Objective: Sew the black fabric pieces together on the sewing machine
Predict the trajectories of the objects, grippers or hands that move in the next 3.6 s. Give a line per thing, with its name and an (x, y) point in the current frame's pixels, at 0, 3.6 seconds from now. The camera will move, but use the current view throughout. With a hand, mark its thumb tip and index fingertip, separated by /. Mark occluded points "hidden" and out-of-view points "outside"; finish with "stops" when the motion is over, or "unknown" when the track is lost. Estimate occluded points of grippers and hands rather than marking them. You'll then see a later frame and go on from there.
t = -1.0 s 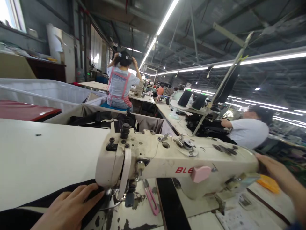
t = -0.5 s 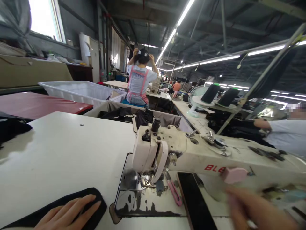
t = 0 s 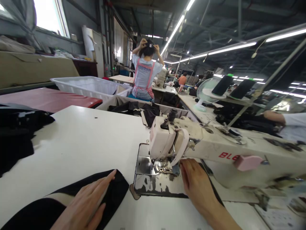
black fabric piece with beige lining: (74, 203) (70, 182)
left hand: (101, 201)/(112, 176) (85, 201)/(104, 195)
right hand: (185, 171)/(179, 170) (140, 207)/(134, 194)

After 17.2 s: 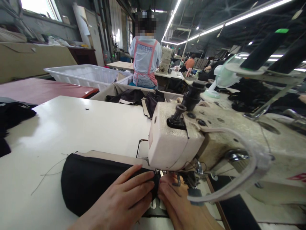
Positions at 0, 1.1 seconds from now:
left hand: (150, 200)/(157, 197) (135, 205)/(159, 182)
right hand: (164, 193)/(154, 187) (163, 201)/(152, 191)

